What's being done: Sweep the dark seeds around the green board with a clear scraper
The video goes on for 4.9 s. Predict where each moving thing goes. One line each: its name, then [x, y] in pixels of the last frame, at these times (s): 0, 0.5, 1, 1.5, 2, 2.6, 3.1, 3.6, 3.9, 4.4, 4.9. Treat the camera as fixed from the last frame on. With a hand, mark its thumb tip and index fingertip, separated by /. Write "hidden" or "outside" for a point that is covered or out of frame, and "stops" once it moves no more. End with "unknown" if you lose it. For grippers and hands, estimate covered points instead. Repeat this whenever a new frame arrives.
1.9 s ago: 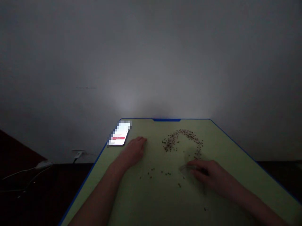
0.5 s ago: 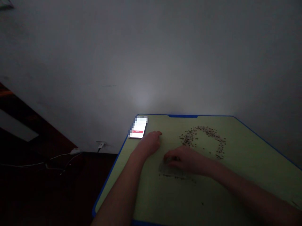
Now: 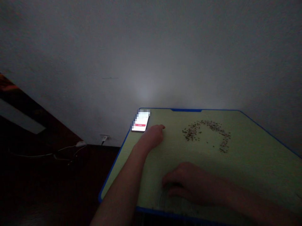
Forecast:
clear plastic scraper: [174, 201] [187, 174] [200, 170] [206, 192] [187, 193] [179, 200] [162, 200] [171, 203] [203, 170] [238, 126] [240, 127]
left hand: [161, 131]/[164, 128] [162, 130]/[165, 127] [161, 131]/[165, 127] [162, 131]/[165, 128] [162, 131]/[165, 129] [162, 132]/[165, 130] [162, 133]/[166, 131] [162, 132]/[165, 131] [164, 131]/[165, 132] [163, 135]/[162, 128] [165, 136]/[163, 129]
right hand: [170, 192]/[168, 194] [186, 166]/[180, 164] [197, 161]/[189, 161] [208, 185]/[199, 176] [189, 183]/[181, 177] [177, 191]/[171, 191] [158, 190]/[159, 195] [168, 196]/[163, 197] [203, 162]/[204, 165] [239, 119]/[242, 128] [244, 119]/[250, 131]

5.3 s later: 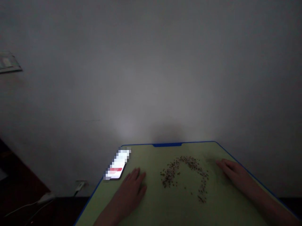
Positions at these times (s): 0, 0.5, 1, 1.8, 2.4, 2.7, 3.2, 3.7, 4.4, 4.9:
clear plastic scraper: [218, 169] [214, 170] [213, 173] [164, 177] [191, 163] [210, 154] [191, 149] [175, 158] [194, 165] [202, 178]
pile of dark seeds: [185, 171] [185, 171] [185, 171] [189, 168] [195, 171] [195, 171] [195, 171] [193, 172] [189, 178] [190, 178]
right hand: [217, 161]/[224, 173] [216, 164]/[221, 175] [213, 168]/[214, 172] [165, 170]/[162, 165] [193, 157]/[191, 155] [208, 149]/[206, 150] [192, 146]/[194, 147] [173, 153]/[171, 152] [192, 157]/[189, 156] [200, 171]/[197, 169]

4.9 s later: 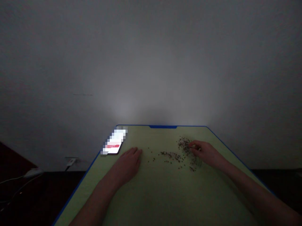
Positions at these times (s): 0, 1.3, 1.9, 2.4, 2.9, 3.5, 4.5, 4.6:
clear plastic scraper: [192, 154] [188, 192] [167, 171] [177, 153] [148, 143] [150, 166] [161, 179] [161, 179]
pile of dark seeds: [182, 154] [178, 155] [177, 155] [180, 151] [185, 149] stops
left hand: [139, 159]/[142, 152] [138, 159]/[142, 151] [139, 160]/[142, 152] [138, 160]/[142, 153] [134, 152]/[138, 146] [135, 152]/[138, 146] [136, 154]/[140, 149] [136, 154]/[140, 148]
right hand: [191, 148]/[188, 147] [187, 183]/[183, 180] [167, 164]/[164, 163] [177, 146]/[175, 144] [146, 139]/[148, 140] [148, 159]/[150, 160] [159, 169]/[158, 169] [160, 169]/[158, 169]

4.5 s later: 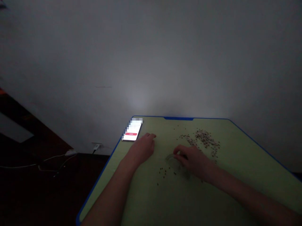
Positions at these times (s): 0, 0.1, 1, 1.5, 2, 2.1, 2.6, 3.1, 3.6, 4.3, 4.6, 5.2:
clear plastic scraper: [177, 165] [178, 165] [178, 161] [181, 164] [164, 180] [165, 187] [162, 224] [161, 194] [191, 146] [207, 131] [189, 136] [192, 142]
pile of dark seeds: [204, 140] [204, 140] [204, 140] [204, 140] [204, 140] [204, 140] [204, 140] [204, 140] [204, 140] [204, 140] [195, 142] [183, 152]
right hand: [176, 156]/[174, 156] [176, 156]/[174, 156] [176, 153]/[174, 154] [179, 155]/[178, 156] [163, 170]/[160, 169] [162, 176]/[159, 175] [159, 211]/[156, 213] [161, 186]/[157, 186] [191, 140]/[190, 141] [206, 126]/[205, 128] [191, 128]/[190, 130] [192, 133]/[191, 134]

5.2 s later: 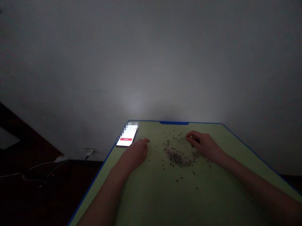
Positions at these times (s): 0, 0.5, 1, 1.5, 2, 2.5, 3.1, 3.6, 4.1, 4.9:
clear plastic scraper: [187, 148] [191, 173] [198, 135] [180, 131] [157, 139] [150, 164] [144, 166] [158, 154] [144, 159] [154, 184]
left hand: [147, 145]/[149, 141] [146, 144]/[149, 140] [143, 140]/[147, 136] [139, 137]/[143, 134] [135, 136]/[139, 132] [132, 135]/[137, 131] [130, 134]/[135, 132] [132, 135]/[137, 132] [132, 135]/[137, 132] [134, 135]/[139, 133]
right hand: [188, 139]/[186, 140] [189, 163]/[187, 165] [196, 126]/[195, 128] [178, 125]/[178, 123] [155, 133]/[156, 134] [145, 156]/[146, 157] [137, 160]/[139, 160] [153, 147]/[155, 148] [140, 154]/[143, 153] [149, 175]/[150, 174]

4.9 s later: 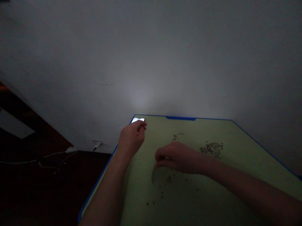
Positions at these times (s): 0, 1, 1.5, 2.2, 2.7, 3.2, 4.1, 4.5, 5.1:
clear plastic scraper: [163, 174] [209, 178] [223, 176] [209, 182] [192, 181] [181, 181] [181, 192] [195, 201] [169, 194]
left hand: [142, 127]/[147, 126] [147, 130]/[151, 130] [148, 131]/[152, 132] [149, 132]/[153, 132] [150, 134]/[154, 134] [151, 134]/[156, 134] stops
right hand: [158, 166]/[159, 165] [210, 170]/[203, 171] [226, 166]/[218, 165] [211, 174]/[203, 172] [193, 172]/[188, 171] [182, 170]/[177, 172] [182, 181]/[178, 180] [199, 193]/[193, 190] [174, 184]/[169, 174]

